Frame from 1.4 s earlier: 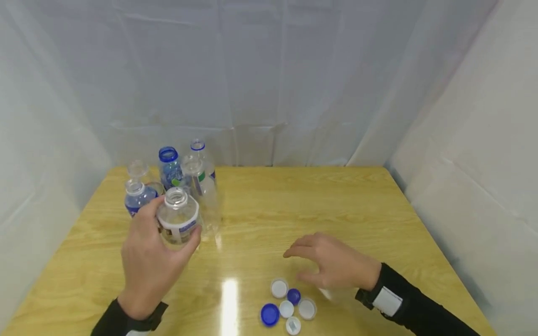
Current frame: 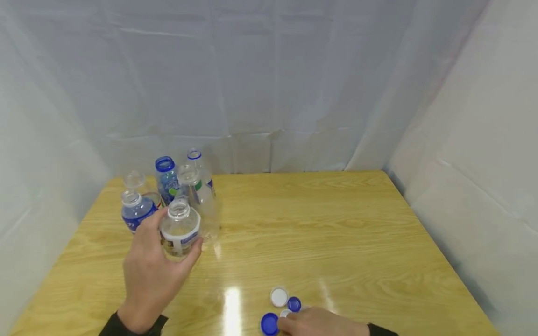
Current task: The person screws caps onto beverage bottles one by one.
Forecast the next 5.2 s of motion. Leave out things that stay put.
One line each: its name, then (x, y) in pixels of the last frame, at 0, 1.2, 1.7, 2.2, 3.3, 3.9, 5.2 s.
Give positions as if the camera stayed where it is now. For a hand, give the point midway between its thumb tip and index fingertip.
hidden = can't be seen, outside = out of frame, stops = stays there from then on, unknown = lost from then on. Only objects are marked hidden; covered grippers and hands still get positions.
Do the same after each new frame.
clear bottle with white and black label: (180, 231) (188, 239) (189, 240) (191, 241) (207, 243) (218, 247) (235, 255)
small white cap with dark print: hidden hidden hidden hidden (282, 315) (281, 284) (268, 241)
white cap with blue top: (286, 315) (286, 315) (284, 301) (290, 292) hidden hidden (290, 293)
small blue cap: (294, 303) (294, 303) (297, 297) (304, 293) hidden hidden (305, 297)
large blue cap: (270, 324) (270, 324) (262, 319) (260, 314) stops
left hand: (179, 224) (188, 231) (188, 232) (190, 233) (206, 234) (217, 237) (235, 247)
right hand: outside outside (272, 330) (273, 330) (272, 312) (265, 281) (262, 246)

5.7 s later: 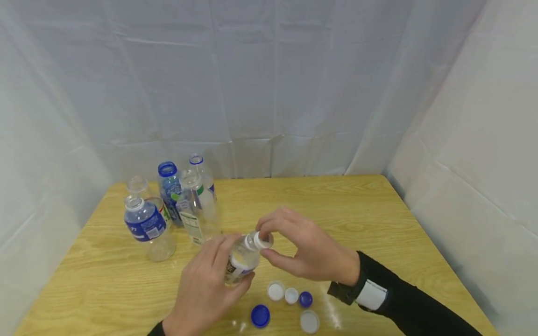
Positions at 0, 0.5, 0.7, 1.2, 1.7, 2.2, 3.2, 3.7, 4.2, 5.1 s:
clear bottle with white and black label: (240, 261) (243, 263) (243, 264) (243, 266) (247, 267) (251, 266) stops
small white cap with dark print: (263, 240) (260, 243) (261, 244) (262, 248) (266, 250) (272, 247) stops
left hand: (239, 253) (243, 254) (243, 254) (247, 258) (249, 260) (253, 259) (251, 259) (254, 258) stops
right hand: (255, 242) (252, 243) (254, 246) (256, 251) (258, 254) (260, 248) (258, 252) (262, 248) (256, 248) (267, 249)

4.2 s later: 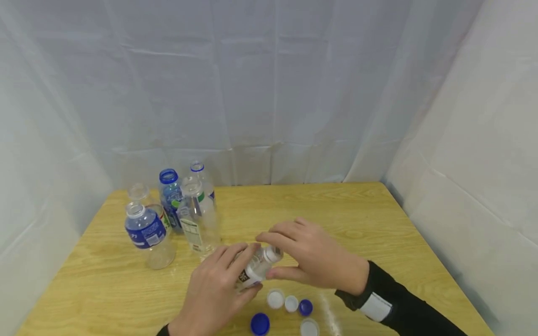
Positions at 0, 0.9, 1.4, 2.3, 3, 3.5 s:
clear bottle with white and black label: (253, 271) (254, 272) (253, 270) (255, 268) (275, 244) (324, 203)
small white cap with dark print: (273, 253) (275, 255) (274, 251) (276, 253) (294, 221) (339, 177)
right hand: (256, 254) (266, 255) (261, 252) (264, 254) (280, 220) (322, 177)

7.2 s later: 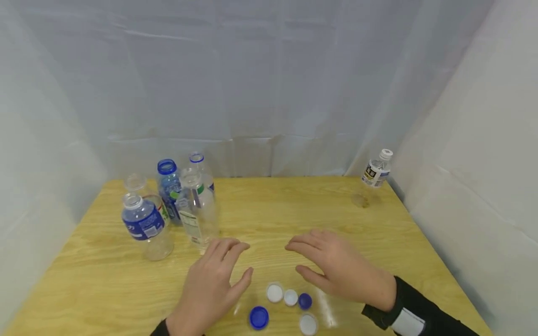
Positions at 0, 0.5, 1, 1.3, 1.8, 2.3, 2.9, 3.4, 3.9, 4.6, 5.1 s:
clear bottle with wide blue label: (145, 226) (145, 226) (145, 226) (145, 226) (145, 226) (145, 226) (143, 225) (137, 225) (149, 229) (178, 240) (198, 247)
left hand: (244, 256) (233, 251) (176, 238) (142, 227) (131, 213) (140, 215) (140, 217) (137, 216) (151, 217) (177, 227) (195, 234)
right hand: (283, 255) (280, 266) (282, 267) (282, 266) (286, 265) (287, 266) (288, 268) (287, 268) (286, 270) (285, 273) (282, 280)

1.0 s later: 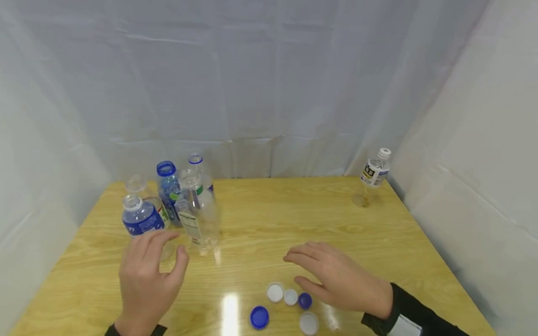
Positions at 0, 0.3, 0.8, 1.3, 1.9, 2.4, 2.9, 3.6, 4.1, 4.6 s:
clear bottle with wide blue label: (145, 224) (145, 224) (145, 224) (145, 227) (143, 226) (136, 226) (149, 230) (176, 240) (197, 247) (206, 249)
left hand: (175, 238) (141, 228) (131, 215) (140, 217) (140, 219) (137, 217) (150, 218) (176, 228) (194, 234) (203, 238)
right hand: (281, 267) (281, 266) (285, 264) (286, 265) (287, 267) (286, 268) (285, 270) (284, 273) (281, 280) (280, 288)

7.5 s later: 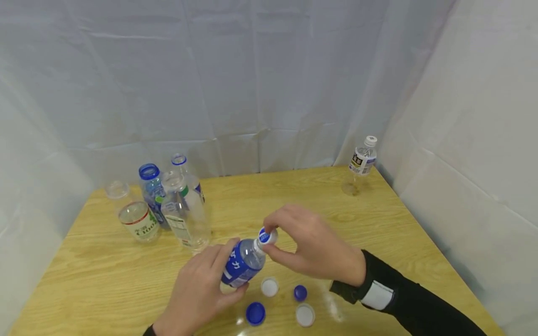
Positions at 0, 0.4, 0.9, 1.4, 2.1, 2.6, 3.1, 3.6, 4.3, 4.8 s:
white cap with blue top: (267, 236) (262, 237) (261, 238) (266, 243) (271, 245) (275, 248) (278, 251) (278, 252) (279, 251) (278, 245)
right hand: (257, 237) (252, 238) (250, 236) (255, 243) (258, 240) (264, 250) (271, 253) (268, 252) (267, 252) (266, 246)

